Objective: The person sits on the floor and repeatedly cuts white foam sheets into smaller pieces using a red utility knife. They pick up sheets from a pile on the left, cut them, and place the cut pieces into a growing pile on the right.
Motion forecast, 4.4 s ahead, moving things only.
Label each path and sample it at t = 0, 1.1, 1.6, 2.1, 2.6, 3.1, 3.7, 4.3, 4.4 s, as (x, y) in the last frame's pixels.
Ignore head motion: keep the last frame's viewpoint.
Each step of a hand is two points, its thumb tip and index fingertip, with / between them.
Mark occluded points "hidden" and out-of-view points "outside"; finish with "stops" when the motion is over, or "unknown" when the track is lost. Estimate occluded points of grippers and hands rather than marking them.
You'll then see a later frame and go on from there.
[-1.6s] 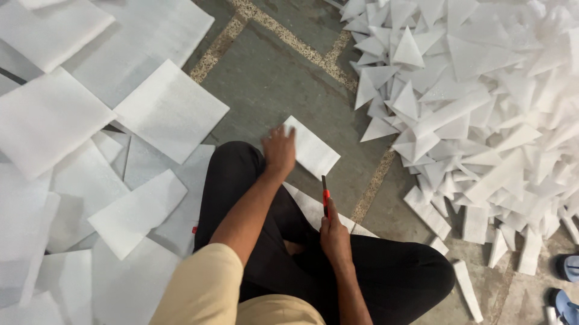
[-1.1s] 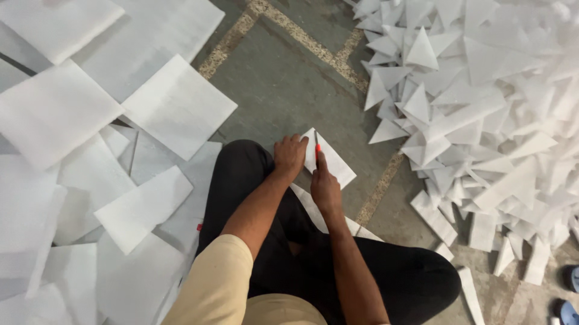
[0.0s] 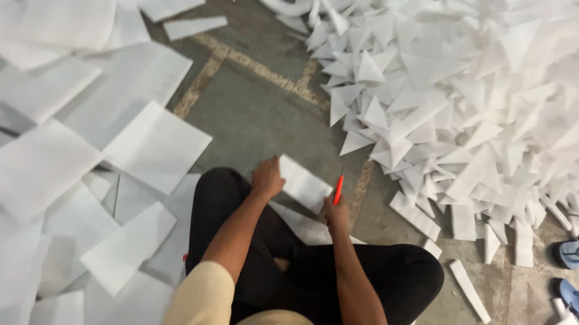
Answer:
red utility knife: (338, 190) (332, 187) (355, 172) (394, 195) (349, 179) (347, 181) (387, 194) (397, 191) (403, 192)
small rectangular white foam piece: (304, 185) (304, 182) (329, 172) hidden hidden hidden hidden hidden hidden
square white foam sheet: (157, 147) (157, 147) (157, 147) (157, 147) (157, 132) (287, 153) (339, 191) (335, 200) (315, 176)
left hand: (284, 179)/(276, 156) (291, 170)/(287, 164) (275, 157)/(278, 155) (237, 138)/(219, 118) (184, 145)/(175, 132) (275, 168)/(271, 148) (310, 175)/(311, 151) (311, 166)/(310, 161) (280, 154)/(281, 152)
right hand: (328, 196)/(332, 195) (315, 194)/(316, 198) (360, 185)/(361, 181) (383, 192)/(381, 189) (339, 194)/(341, 184) (342, 196)/(343, 187) (370, 191)/(381, 187) (377, 190)/(374, 192) (383, 189)/(383, 188)

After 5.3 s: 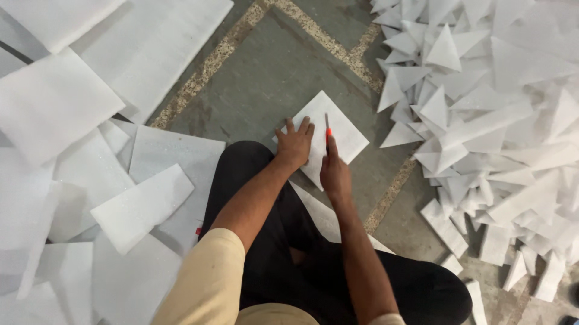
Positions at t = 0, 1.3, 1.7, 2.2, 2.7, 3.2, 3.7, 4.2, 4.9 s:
red utility knife: (328, 137) (331, 199) (329, 122) (330, 122) (326, 202) (331, 124) (325, 193) (330, 177) (332, 127)
square white foam sheet: (321, 140) (321, 133) (324, 136) (327, 136) (330, 132) (328, 138) stops
left hand: (304, 158)/(311, 122) (307, 148)/(309, 140) (304, 160)/(311, 123) (305, 147)/(313, 122) (313, 161)/(310, 130) (310, 162)/(313, 124) (313, 163)/(313, 124) (309, 149)/(315, 125) (314, 154)/(318, 123)
right hand: (325, 158)/(333, 134) (330, 222)/(336, 197) (327, 141)/(333, 120) (330, 140)/(332, 121) (328, 224)/(333, 201) (328, 143)/(335, 122) (327, 209)/(329, 190) (328, 196)/(336, 175) (330, 146)/(335, 127)

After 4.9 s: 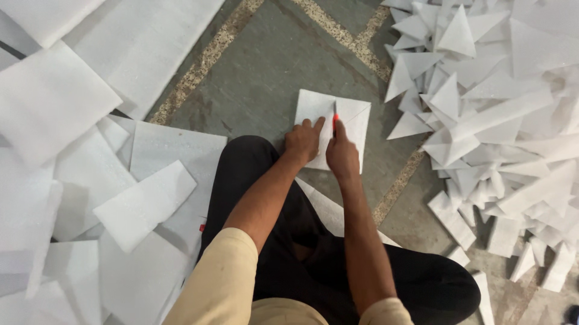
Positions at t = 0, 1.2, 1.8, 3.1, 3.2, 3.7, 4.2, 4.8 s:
red utility knife: (336, 122) (374, 162) (366, 158) (419, 198) (394, 202) (454, 215) (446, 202) (416, 183)
square white foam sheet: (332, 131) (340, 154) (348, 150) (364, 194) (359, 215) hidden hidden hidden
square white foam sheet: (89, 176) (89, 176) (89, 176) (89, 176) (89, 176) (89, 176) (89, 176) (74, 184)
left hand: (317, 149)/(321, 117) (332, 137)/(325, 119) (342, 140)/(346, 135) (337, 189)/(333, 152) (352, 216)/(357, 177) (527, 193)/(569, 147) (256, 98)/(234, 57) (136, 137)/(75, 119)
right hand: (334, 141)/(338, 121) (360, 164)/(356, 166) (351, 164)/(350, 159) (391, 208)/(406, 202) (383, 215)/(397, 203) (458, 214)/(451, 202) (442, 199)/(430, 189) (409, 174)/(399, 170)

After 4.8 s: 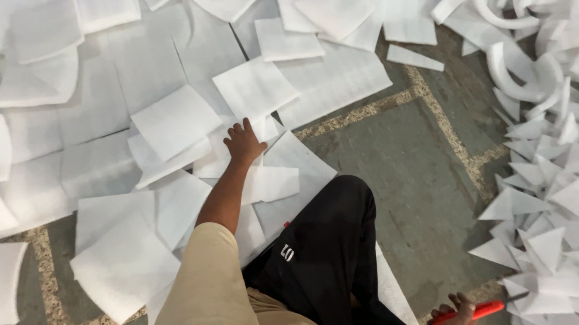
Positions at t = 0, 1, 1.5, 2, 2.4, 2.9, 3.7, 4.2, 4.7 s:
red utility knife: (478, 311) (473, 298) (458, 287) (419, 243) (430, 193) (426, 199) (410, 244) (430, 190) (401, 258)
square white foam sheet: (226, 149) (463, 181) (423, 212) (415, 212) (412, 213) (413, 214) (417, 210) (415, 213) (422, 212)
left hand: (266, 146)/(243, 118) (418, 151)/(419, 140) (410, 218)/(417, 188) (389, 216)/(410, 194) (395, 213)/(407, 197) (398, 211)/(409, 197) (390, 222)/(408, 197) (392, 222)/(409, 197) (396, 227)/(416, 198)
right hand: (473, 296)/(462, 290) (448, 300)/(462, 292) (437, 294)/(452, 283) (410, 258)/(431, 243) (418, 211)/(433, 196) (420, 213)/(428, 201) (401, 259)/(417, 245) (423, 201)/(434, 188) (396, 276)/(406, 258)

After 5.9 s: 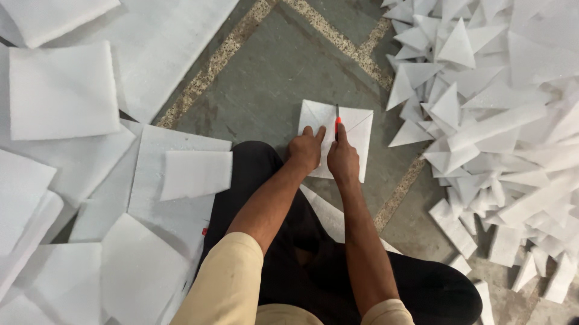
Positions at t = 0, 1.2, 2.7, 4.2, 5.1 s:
red utility knife: (338, 125) (342, 133) (382, 170) (413, 201) (462, 233)
square white foam sheet: (335, 141) (334, 140) (350, 165) (330, 171) (384, 206)
left hand: (318, 163)/(321, 126) (321, 153)/(326, 124) (348, 157)/(338, 136) (338, 176)/(325, 151) (427, 211)/(449, 196)
right hand: (335, 142)/(342, 122) (337, 154)/(347, 133) (366, 175)/(364, 172) (384, 207)/(398, 208) (460, 234)/(447, 216)

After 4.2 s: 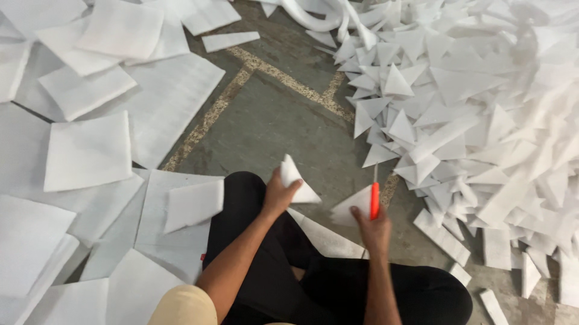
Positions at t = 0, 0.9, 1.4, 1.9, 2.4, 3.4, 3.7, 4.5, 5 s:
red utility knife: (375, 200) (422, 219) (415, 218) (379, 200) (352, 197) (363, 161) (353, 169) (329, 188) (331, 192)
square white foam sheet: (299, 185) (344, 202) hidden hidden hidden hidden hidden hidden hidden
narrow white foam offcut: (194, 205) (194, 205) (194, 205) (182, 190) (309, 163) hidden hidden hidden hidden
left hand: (304, 187)/(292, 171) (380, 199)/(395, 184) (374, 175)/(377, 136) (176, 215)/(167, 185) (287, 173)/(286, 163) outside outside outside outside
right hand: (350, 208)/(366, 210) (420, 219)/(408, 209) (417, 216)/(402, 207) (376, 199)/(364, 193) (339, 205)/(338, 197) (329, 178)/(338, 171) (300, 191)/(307, 182) (327, 199)/(333, 188) (330, 202)/(334, 190)

